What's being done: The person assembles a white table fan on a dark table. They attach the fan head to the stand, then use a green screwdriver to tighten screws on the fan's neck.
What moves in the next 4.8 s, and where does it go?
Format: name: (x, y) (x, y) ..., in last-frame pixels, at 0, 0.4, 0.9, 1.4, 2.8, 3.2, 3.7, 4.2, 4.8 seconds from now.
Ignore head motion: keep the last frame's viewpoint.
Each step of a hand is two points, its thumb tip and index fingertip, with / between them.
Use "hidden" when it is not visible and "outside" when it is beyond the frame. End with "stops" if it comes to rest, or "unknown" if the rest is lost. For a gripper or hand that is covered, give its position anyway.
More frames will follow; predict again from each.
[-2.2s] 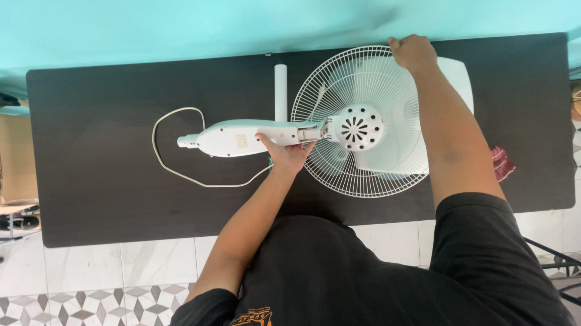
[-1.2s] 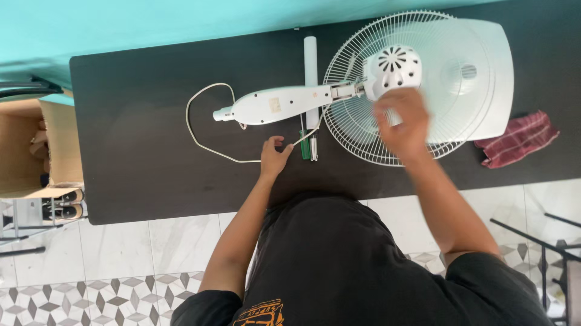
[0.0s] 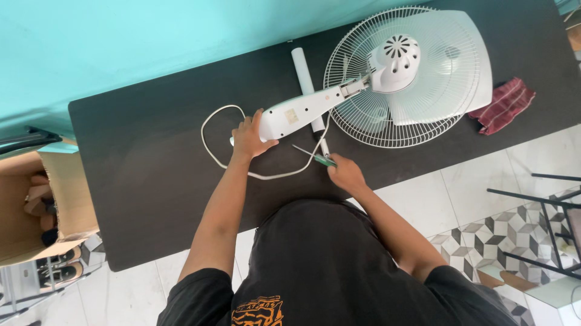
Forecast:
white fan head with neck and cord: (353, 88) (355, 85) (353, 81) (349, 75) (345, 74) stops
green screwdriver: (318, 158) (420, 164) (436, 117) (436, 104) (330, 130) (327, 128) (321, 127) stops
left hand: (275, 144)/(261, 111) (281, 147)/(265, 115) (284, 148)/(266, 118) (284, 154)/(266, 122) (283, 152)/(263, 124) stops
right hand: (331, 168)/(330, 158) (416, 173)/(413, 167) (419, 119)/(419, 120) (419, 111)/(420, 112) (334, 139)/(340, 129) (326, 137)/(332, 125) (321, 138)/(324, 125) (322, 135)/(326, 122) (323, 142)/(318, 134)

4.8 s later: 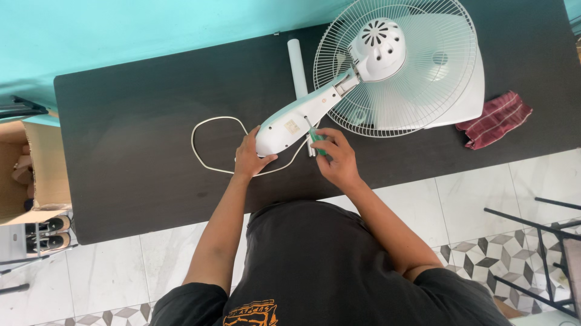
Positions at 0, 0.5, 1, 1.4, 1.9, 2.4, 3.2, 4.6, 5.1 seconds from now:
left hand: (276, 157)/(257, 127) (277, 157)/(257, 128) (282, 138)/(263, 126) (310, 130)/(314, 140) (312, 129)/(317, 138) (311, 129)/(316, 136) (310, 133)/(317, 139) (313, 131)/(319, 143) (314, 135)/(326, 141)
right hand: (319, 153)/(313, 145) (313, 150)/(315, 140) (311, 153)/(310, 142) (315, 153)/(314, 144) (319, 156)/(310, 145) (310, 156)/(327, 147) (313, 161)/(320, 142) (320, 158)/(321, 146) (319, 160)/(330, 147)

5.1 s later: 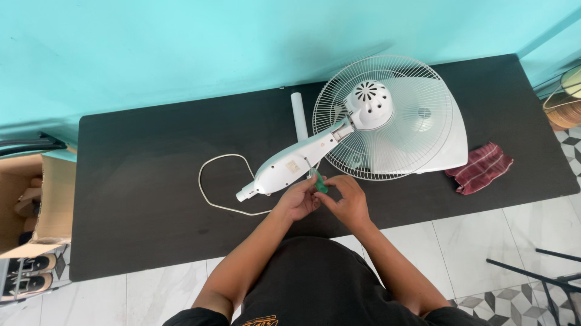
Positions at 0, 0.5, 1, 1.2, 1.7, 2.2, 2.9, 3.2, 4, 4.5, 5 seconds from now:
left hand: (313, 173)/(323, 179) (313, 174)/(318, 183) (310, 175)/(318, 183) (312, 174)/(318, 184) (312, 176)/(318, 184) (315, 175)/(321, 182) (312, 173)/(318, 183) (316, 175)/(319, 184) (308, 179)/(315, 188) (316, 174)/(323, 184) (317, 174)/(321, 185)
right hand: (317, 195)/(327, 183) (318, 195)/(317, 181) (317, 194)/(319, 182) (318, 194)/(315, 182) (327, 206)/(326, 183) (320, 194)/(326, 182) (317, 195)/(320, 183) (315, 196)/(323, 183) (318, 199)/(319, 187) (318, 195)/(326, 182) (321, 201)/(322, 182)

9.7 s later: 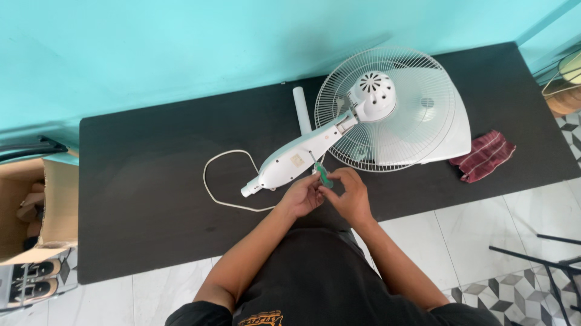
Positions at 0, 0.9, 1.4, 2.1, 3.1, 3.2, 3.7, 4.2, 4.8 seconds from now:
right hand: (322, 189)/(330, 176) (325, 187)/(328, 173) (320, 189)/(329, 177) (322, 188)/(327, 174) (321, 189)/(319, 177) (321, 191)/(323, 175) (323, 185)/(318, 171) (321, 184)/(322, 174) (323, 186)/(327, 174)

